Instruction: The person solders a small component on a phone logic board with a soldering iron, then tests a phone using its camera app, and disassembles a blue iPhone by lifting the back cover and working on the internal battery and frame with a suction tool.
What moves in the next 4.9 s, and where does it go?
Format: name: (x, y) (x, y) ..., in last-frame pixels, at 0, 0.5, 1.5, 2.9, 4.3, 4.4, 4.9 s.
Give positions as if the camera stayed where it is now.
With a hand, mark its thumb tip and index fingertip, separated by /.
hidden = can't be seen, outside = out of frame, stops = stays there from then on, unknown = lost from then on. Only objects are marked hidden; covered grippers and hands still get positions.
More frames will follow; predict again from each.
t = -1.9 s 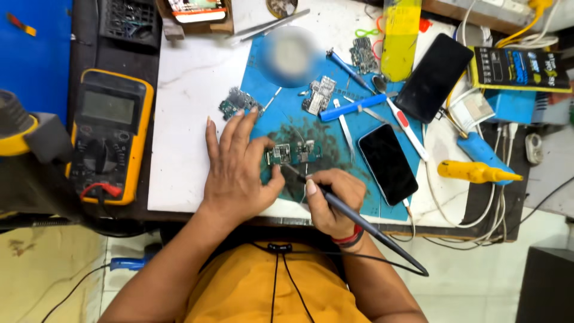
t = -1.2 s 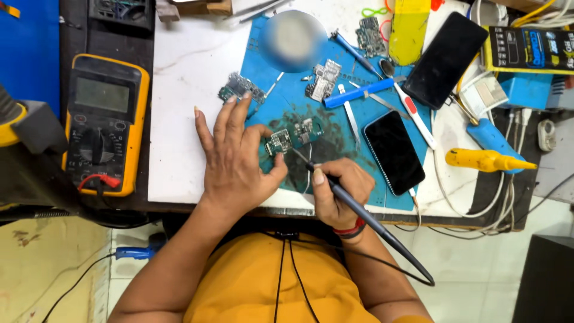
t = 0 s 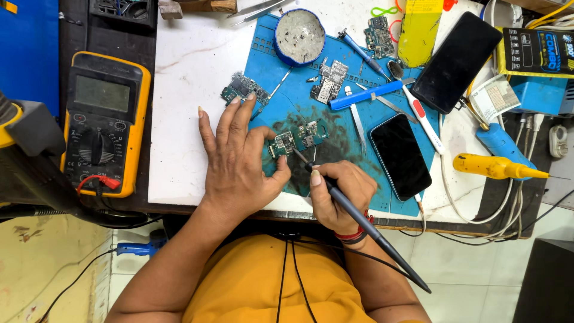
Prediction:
dark grey soldering iron: (352, 208) (417, 72) (393, 127) outside outside outside outside
green phone logic board: (297, 139) (290, 46) (266, 65) outside outside outside outside
left hand: (284, 157)/(269, 138) (270, 48)/(253, 15) (240, 70)/(225, 42) outside outside outside outside
right hand: (315, 168)/(319, 170) (393, 21)/outside (355, 110)/(418, 85) outside outside outside outside

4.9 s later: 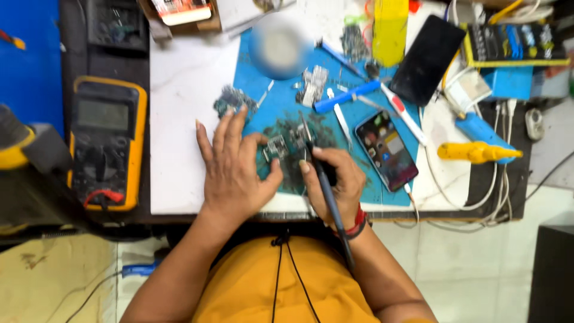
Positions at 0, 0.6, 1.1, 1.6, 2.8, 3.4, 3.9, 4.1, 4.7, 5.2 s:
dark grey soldering iron: (325, 184) (333, 176) (322, 178) (317, 189) (347, 193) (320, 183) (325, 172) (355, 155) (303, 155) (318, 163)
green phone logic board: (289, 142) (279, 134) (279, 134) (275, 144) (284, 132) (280, 130) (280, 126) (279, 124) stops
left hand: (274, 161)/(260, 142) (328, 267)/(311, 252) outside/(327, 318) (261, 163)/(256, 150) (269, 148)/(268, 137) (264, 146)/(262, 134) (264, 139)/(263, 128) (262, 138)/(261, 126) stops
right hand: (306, 164)/(319, 152) (305, 153)/(312, 150) (302, 161)/(307, 151) (291, 165)/(297, 164) (338, 154)/(346, 143) (296, 169)/(317, 149) (307, 148)/(330, 129) (332, 137)/(368, 118) (288, 139)/(294, 120) (298, 141)/(301, 135)

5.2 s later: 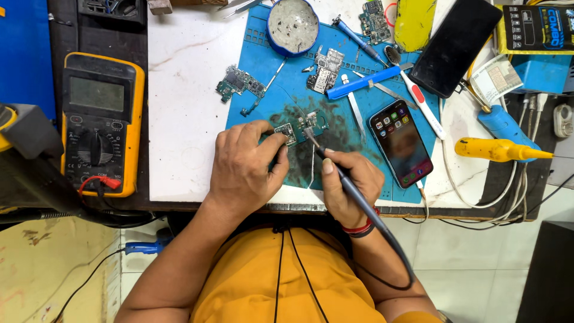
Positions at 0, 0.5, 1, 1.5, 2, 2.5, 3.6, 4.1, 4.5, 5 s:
dark grey soldering iron: (351, 188) (351, 193) (346, 197) (345, 199) (348, 201) (350, 194) (349, 199) (346, 201) stops
right hand: (328, 161)/(330, 153) (323, 162)/(326, 160) (315, 167)/(319, 162) (315, 170)/(318, 165) (317, 167)/(320, 161) (320, 164)/(325, 159) (320, 168)/(323, 163) (318, 171)/(321, 165) (318, 173)/(320, 168) (320, 175)/(328, 169)

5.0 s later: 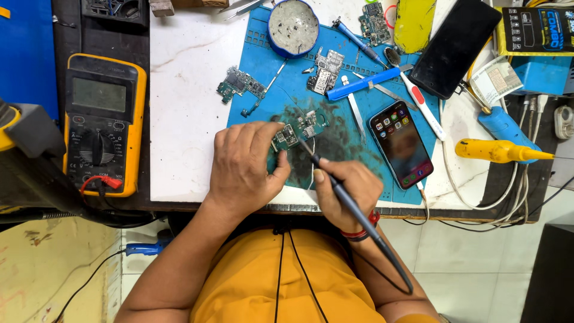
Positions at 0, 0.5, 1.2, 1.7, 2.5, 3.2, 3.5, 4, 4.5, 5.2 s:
dark grey soldering iron: (345, 197) (339, 200) (337, 209) (337, 212) (334, 211) (336, 211) (336, 212) (335, 223) (338, 233) (329, 218)
green phone logic board: (299, 130) (300, 131) (299, 134) (298, 135) (296, 137) (296, 137) (296, 139) (295, 141) (293, 145) (290, 147)
left hand: (282, 154)/(277, 125) (281, 154)/(275, 125) (281, 158)/(275, 131) (280, 161)/(273, 135) (276, 162)/(268, 135) (276, 163)/(268, 138) (275, 165)/(267, 139) (277, 173)/(270, 149) (278, 182)/(271, 159) (262, 191)/(254, 174)
right hand: (316, 168)/(324, 162) (313, 168)/(318, 167) (311, 176)/(316, 173) (307, 178)/(312, 176) (305, 177)/(311, 174) (307, 178)/(312, 175) (306, 178)/(313, 175) (307, 189)/(312, 185) (308, 200)/(313, 198) (290, 186)/(303, 174)

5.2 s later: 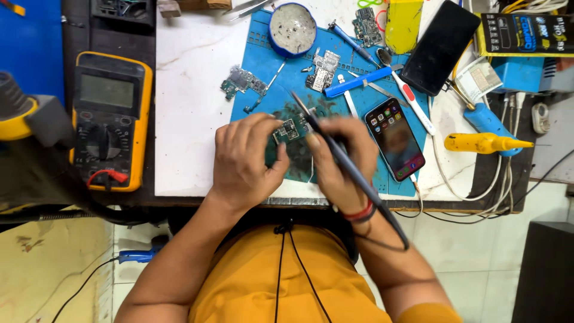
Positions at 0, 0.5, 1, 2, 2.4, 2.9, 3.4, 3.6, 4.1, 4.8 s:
blue iPhone: (395, 139) (395, 139) (395, 139) (327, 136) (306, 127) (307, 128) (309, 128) (310, 129) (314, 132) (311, 139)
green phone logic board: (294, 128) (294, 116) stops
left hand: (277, 148)/(272, 126) (213, 264)/(200, 272) (233, 247)/(223, 249) (324, 150)/(367, 127) (263, 118)/(338, 108) (266, 110)/(342, 108) (269, 108)/(341, 105) (272, 113)/(338, 104) (272, 119)/(344, 112) (270, 123)/(346, 119)

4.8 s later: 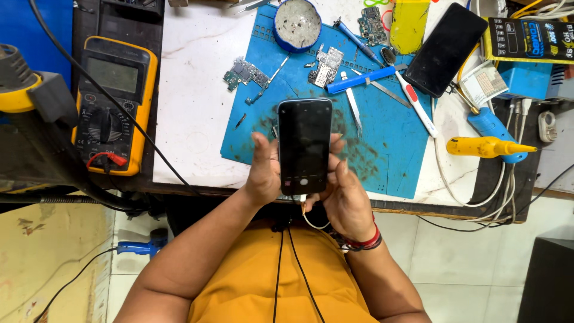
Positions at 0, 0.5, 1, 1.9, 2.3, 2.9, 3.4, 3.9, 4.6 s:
blue iPhone: (304, 147) (360, 116) (365, 114) (360, 116) (372, 102) (431, 6) (407, 49) (305, 150) (319, 145)
left hand: (248, 135)/(330, 133) (316, 155)/(326, 112) (322, 152)/(332, 112) (318, 146)/(330, 115) (313, 140)/(323, 109) (313, 148)/(330, 125) (295, 145)/(319, 120) (267, 142)/(321, 129) (274, 132)/(323, 126)
right hand: (347, 161)/(304, 154) (377, 150)/(352, 131) (360, 158)/(355, 124) (360, 172)/(351, 126) (410, 127)/(366, 109) outside (434, 34)/(405, 33) (340, 150)/(300, 151) (366, 147)/(313, 146)

